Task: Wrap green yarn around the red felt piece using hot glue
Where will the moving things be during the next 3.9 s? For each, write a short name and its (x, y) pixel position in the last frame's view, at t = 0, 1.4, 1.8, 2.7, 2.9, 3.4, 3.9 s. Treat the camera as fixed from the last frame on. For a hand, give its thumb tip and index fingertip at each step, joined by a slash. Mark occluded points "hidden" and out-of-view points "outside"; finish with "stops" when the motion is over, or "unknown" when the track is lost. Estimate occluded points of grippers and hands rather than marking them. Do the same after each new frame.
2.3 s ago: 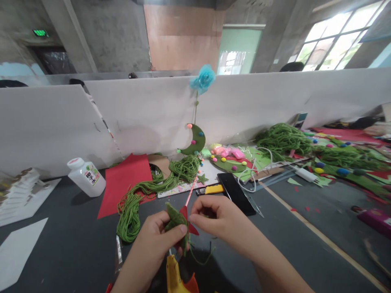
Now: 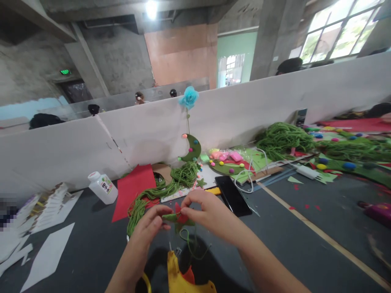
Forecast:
red felt star wrapped in green yarn: (180, 218) (151, 204) (164, 229) (133, 200) (139, 202) (140, 206) (140, 206)
yellow hot glue gun: (180, 278) (180, 278) (180, 278) (176, 282) (174, 275) (175, 229) (177, 232)
left hand: (169, 214)/(172, 212) (147, 204)/(147, 204) (161, 229)/(171, 231) (130, 199)/(131, 199) (133, 199)/(135, 199) (137, 206)/(141, 204) (137, 206)/(142, 204)
right hand: (184, 208)/(183, 218) (161, 251)/(160, 262) (165, 219)/(165, 219) (186, 286)/(177, 278) (187, 283)/(176, 275) (156, 238)/(164, 244) (157, 235)/(158, 248)

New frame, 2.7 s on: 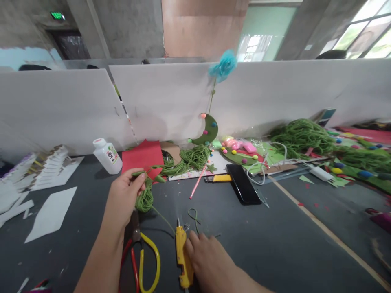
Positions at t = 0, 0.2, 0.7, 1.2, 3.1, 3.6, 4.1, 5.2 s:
red felt star wrapped in green yarn: (150, 175) (157, 177) (164, 183) (164, 182) (166, 183) (166, 183) (99, 169) (177, 187)
yellow hot glue gun: (184, 255) (183, 249) (210, 215) (210, 217) (211, 217) (217, 208) (194, 204) (185, 230)
left hand: (148, 173)/(147, 173) (153, 174)/(152, 174) (161, 182)/(162, 180) (162, 182)/(165, 181) (164, 184)/(167, 184) (159, 182)/(162, 182) (100, 171)/(100, 170) (175, 187)/(176, 186)
right hand: (197, 261)/(187, 252) (198, 259)/(187, 250) (194, 221)/(201, 229) (191, 217)/(192, 231) (191, 220)/(200, 235) (196, 210)/(207, 221) (197, 216)/(195, 212) (182, 188)/(186, 190)

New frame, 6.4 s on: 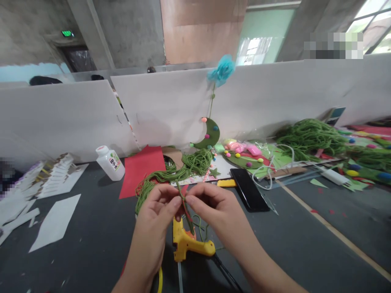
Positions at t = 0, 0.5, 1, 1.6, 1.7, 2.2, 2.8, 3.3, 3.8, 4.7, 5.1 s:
red felt star wrapped in green yarn: (185, 209) (180, 205) (185, 210) (186, 211) (185, 211) (185, 211) (186, 212) (163, 182) (156, 184) (160, 194) (161, 194)
yellow hot glue gun: (186, 242) (186, 242) (186, 242) (186, 242) (186, 242) (186, 242) (186, 242) (186, 242) (179, 238) (207, 219) (210, 220)
left hand: (180, 193)/(177, 194) (176, 195)/(180, 191) (178, 198)/(185, 201) (175, 190)/(170, 190) (164, 184)/(160, 190) (170, 190)/(171, 208) (183, 205)/(184, 214) (162, 181)/(161, 185) (155, 179)/(154, 185) (157, 190)/(158, 200) (157, 191)/(160, 199)
right hand: (187, 197)/(190, 205) (190, 200)/(189, 208) (195, 198)/(192, 204) (197, 199)/(198, 207) (197, 199)/(198, 206) (198, 199)/(199, 206) (194, 204)/(194, 213) (171, 247)/(160, 250) (194, 244)/(182, 238) (190, 223)/(194, 228) (192, 220)/(192, 235)

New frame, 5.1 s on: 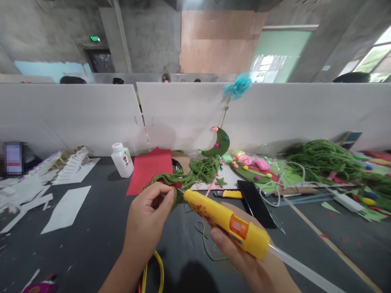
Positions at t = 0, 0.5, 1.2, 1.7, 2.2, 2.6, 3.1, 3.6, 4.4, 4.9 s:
red felt star wrapped in green yarn: (177, 194) (178, 193) (178, 192) (179, 192) (176, 188) (161, 180) (190, 194) (198, 204) (206, 222) (210, 240)
yellow hot glue gun: (225, 222) (230, 227) (231, 227) (230, 226) (233, 219) (186, 234) (195, 246) stops
left hand: (174, 191)/(175, 199) (173, 192)/(176, 200) (174, 193)/(178, 200) (174, 193)/(178, 201) (170, 189)/(172, 195) (157, 178)/(157, 183) (185, 194)/(186, 200) (188, 202)/(189, 210) (197, 215)/(199, 228) (208, 223)/(202, 231)
right hand: (209, 220)/(207, 235) (211, 224)/(204, 232) (210, 226)/(210, 237) (207, 225)/(212, 240) (210, 219)/(213, 226) (198, 246)/(192, 235) (193, 207)/(192, 207) (206, 208)/(208, 200) (215, 218)/(218, 221) (210, 224)/(215, 227)

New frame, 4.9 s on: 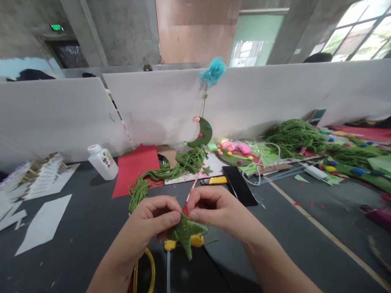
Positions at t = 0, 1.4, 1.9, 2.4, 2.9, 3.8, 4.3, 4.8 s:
red felt star wrapped in green yarn: (185, 230) (185, 213) (186, 234) (187, 212) (187, 213) (156, 184) (143, 180) (157, 191)
yellow hot glue gun: (178, 242) (178, 242) (178, 242) (178, 242) (178, 242) (171, 228) (169, 219) (189, 206)
left hand: (184, 213)/(179, 221) (178, 202)/(178, 204) (191, 211)/(195, 217) (183, 208)/(185, 206) (184, 203)/(183, 205) (159, 181)/(152, 186) (143, 175)/(139, 176) (156, 182)/(154, 184)
right hand: (184, 214)/(190, 216) (189, 201)/(193, 208) (187, 208)/(191, 211) (193, 200)/(193, 206) (192, 201)/(191, 206) (178, 229)/(179, 231) (182, 229)/(175, 222) (177, 214)/(186, 220)

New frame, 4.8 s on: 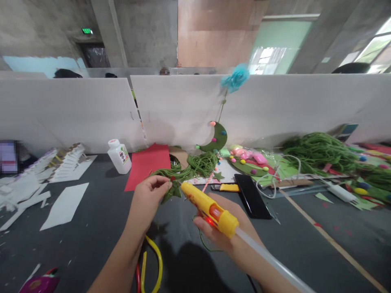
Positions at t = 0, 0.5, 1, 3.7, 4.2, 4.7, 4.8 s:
red felt star wrapped in green yarn: (173, 190) (177, 193) (177, 193) (178, 193) (178, 193) (168, 185) (162, 181)
yellow hot glue gun: (209, 208) (216, 208) hidden hidden hidden hidden (198, 220)
left hand: (173, 182)/(170, 183) (177, 185)/(175, 188) (176, 186)/(175, 189) (177, 188)/(175, 191) (177, 189)/(175, 191) (168, 181)/(165, 183) (163, 178)/(160, 179)
right hand: (195, 215)/(203, 223) (203, 213)/(208, 223) unknown

